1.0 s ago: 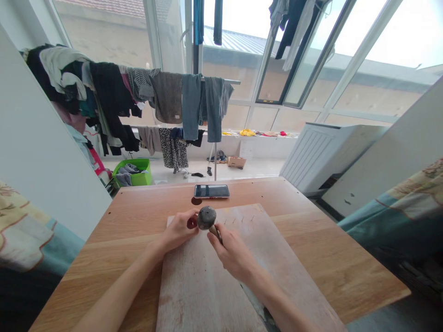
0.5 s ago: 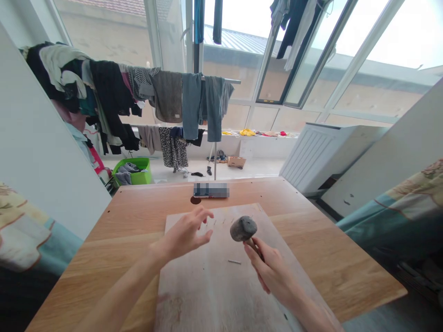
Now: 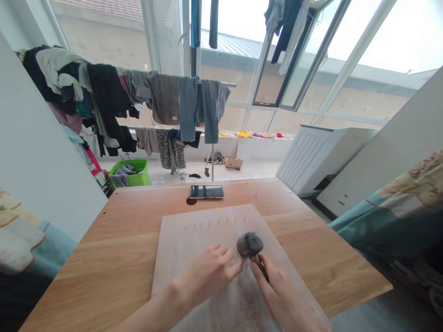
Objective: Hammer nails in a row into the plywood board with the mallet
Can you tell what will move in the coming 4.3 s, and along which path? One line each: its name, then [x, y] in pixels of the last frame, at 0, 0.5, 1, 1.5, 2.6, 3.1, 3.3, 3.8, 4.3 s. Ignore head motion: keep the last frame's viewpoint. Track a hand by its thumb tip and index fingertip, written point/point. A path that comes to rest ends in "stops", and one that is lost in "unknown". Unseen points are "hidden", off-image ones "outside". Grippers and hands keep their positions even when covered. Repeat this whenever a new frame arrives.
rubber mallet: [258, 260] [258, 259] [236, 244] [198, 233] [252, 267] stops
plywood board: [223, 272] [223, 272] [223, 272] [223, 272] [223, 272] [269, 266] [301, 264] [288, 264] [221, 269]
steel nail: [202, 245] [175, 228] [177, 228] [176, 226] [262, 218] stops
left hand: [228, 263]/[234, 264] [182, 226]/[186, 225] [183, 228]/[187, 222] [181, 230]/[187, 221] [161, 278]/[170, 256] [228, 330]/[231, 292] [282, 331]/[271, 279] [266, 295]/[256, 266] unknown
right hand: [251, 260]/[246, 261] [251, 260]/[246, 263] [228, 248]/[227, 255] [194, 236]/[194, 244] [275, 265]/[272, 262] [334, 273]/[323, 258] unknown

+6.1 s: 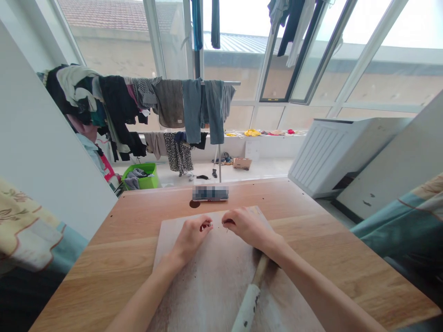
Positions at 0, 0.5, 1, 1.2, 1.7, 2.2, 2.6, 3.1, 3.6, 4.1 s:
rubber mallet: [260, 275] [260, 275] [260, 275] [260, 275] [260, 275] [260, 275] [278, 277] [299, 265] [295, 266] [295, 266]
plywood board: [223, 272] [223, 272] [218, 279] [176, 283] [152, 289] [234, 278] stops
steel nail: hidden [194, 258] [194, 258] [194, 258] [194, 258] [194, 258] [215, 244] [237, 230] [257, 217] [255, 221]
left hand: [212, 225]/[214, 225] [176, 254]/[181, 240] [145, 326]/[149, 293] [87, 319]/[94, 295] unknown
right hand: [225, 225]/[223, 233] [248, 240]/[240, 230] [290, 277]/[279, 258] [251, 281]/[243, 258] [223, 283]/[214, 264] [315, 284]/[307, 266] [270, 289]/[264, 281] [299, 288]/[297, 278] [295, 277]/[286, 259] [292, 275]/[285, 261]

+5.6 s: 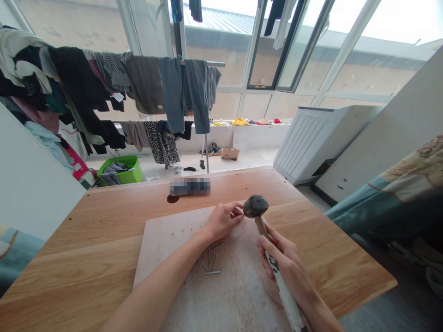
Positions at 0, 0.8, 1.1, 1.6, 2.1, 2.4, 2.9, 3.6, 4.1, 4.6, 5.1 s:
rubber mallet: [265, 236] [263, 235] [265, 233] [265, 234] [256, 236] [253, 239] [253, 238] [255, 236] [255, 236] [250, 233] [239, 238]
steel nail: [217, 246] hidden hidden [225, 215] [229, 215] [227, 216] [227, 215] [232, 219] [232, 219] hidden hidden
steel nail: [197, 255] [197, 255] [197, 255] [197, 255] hidden hidden hidden hidden [210, 217] [214, 219] [217, 217]
left hand: [242, 218]/[248, 210] [240, 221]/[245, 210] [218, 248]/[225, 249] [229, 217]/[233, 217] [228, 220]/[236, 211] [229, 219]/[237, 210] [230, 220]/[238, 210] [210, 256]/[218, 255] [217, 220]/[220, 221] [221, 222]/[223, 222] [219, 222]/[225, 216]
right hand: [258, 234]/[251, 223] [257, 236]/[250, 226] [258, 234]/[253, 226] [259, 234]/[252, 225] [253, 237]/[244, 238] [250, 238]/[240, 235] [250, 238]/[242, 238] [251, 238]/[244, 240] [251, 238]/[243, 236] [246, 233]/[240, 238] [235, 239]/[227, 237]

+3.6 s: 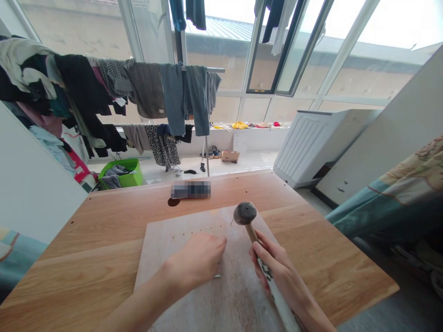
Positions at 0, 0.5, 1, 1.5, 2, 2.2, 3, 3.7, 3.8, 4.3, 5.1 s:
rubber mallet: [255, 240] [255, 240] [250, 237] [238, 242] [238, 242] [239, 242] [241, 240] [230, 241] [230, 241] [227, 242] [231, 242]
steel nail: hidden [198, 259] [198, 259] [198, 259] [198, 259] [200, 251] [206, 224] [209, 222] [208, 222] [209, 224] [210, 227]
steel nail: [204, 267] [204, 267] [204, 267] [204, 267] [204, 267] [204, 267] [204, 267] [204, 267] [204, 267] [204, 267] [202, 250]
left hand: [210, 259]/[218, 258] [217, 223]/[220, 224] [221, 225]/[223, 225] [219, 226]/[225, 219] [214, 231]/[219, 220] [201, 254]/[209, 243] [211, 225]/[215, 226] [212, 227]/[215, 219] [212, 227]/[216, 218] [207, 229]/[213, 218] [192, 255]/[197, 253]
right hand: [251, 241]/[244, 243] [251, 241]/[243, 240] [245, 237]/[240, 241] [235, 242]/[227, 240] [235, 244]/[230, 250] [236, 243]/[232, 250] [238, 243]/[232, 245] [226, 242]/[218, 231] [226, 243]/[218, 232] [224, 246]/[216, 236] [228, 244]/[220, 235]

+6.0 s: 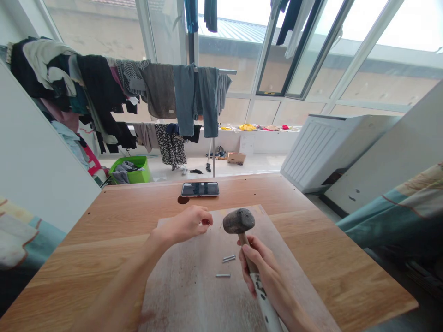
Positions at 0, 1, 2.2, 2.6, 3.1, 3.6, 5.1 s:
rubber mallet: [245, 246] [238, 245] [253, 233] [252, 236] [242, 238] [240, 240] [238, 229]
steel nail: [229, 257] [229, 257] [229, 257] [209, 239] [193, 224] [194, 227] hidden
left hand: [206, 227]/[213, 230] [209, 228]/[214, 221] [224, 252]/[223, 252] [235, 268]/[237, 270] [200, 225]/[204, 226] [199, 229]/[206, 225] [210, 254]/[212, 243]
right hand: [243, 241]/[238, 246] [233, 238]/[228, 240] [241, 223]/[246, 234] [240, 224]/[243, 233] [233, 226]/[233, 234] [231, 229]/[230, 236] [227, 220]/[228, 226]

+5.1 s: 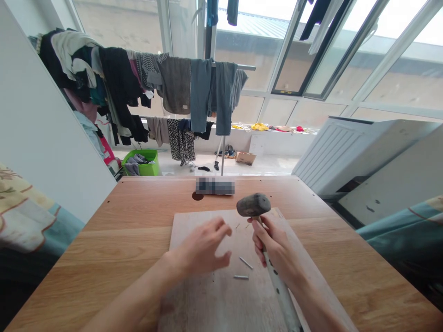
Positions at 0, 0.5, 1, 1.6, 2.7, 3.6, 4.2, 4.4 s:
rubber mallet: [260, 231] [256, 232] [254, 234] [239, 235] [226, 239] [247, 234] [233, 238] [225, 236]
steel nail: [241, 278] [219, 248] [202, 226] [203, 226] [204, 226] [207, 229] stops
steel nail: [246, 263] [246, 263] [246, 263] [246, 263] hidden [189, 228] stops
left hand: [228, 253]/[230, 242] [253, 290]/[250, 288] [208, 225]/[212, 225] [207, 228]/[212, 218] [204, 231]/[212, 217] [198, 229]/[204, 229] [197, 229]/[200, 231] [197, 230]/[202, 225]
right hand: [249, 220]/[248, 226] [247, 221]/[249, 230] [245, 223]/[245, 231] [229, 228]/[229, 238] [219, 240]/[218, 247] [238, 226]/[237, 233] [223, 231]/[224, 241] [215, 231]/[216, 242]

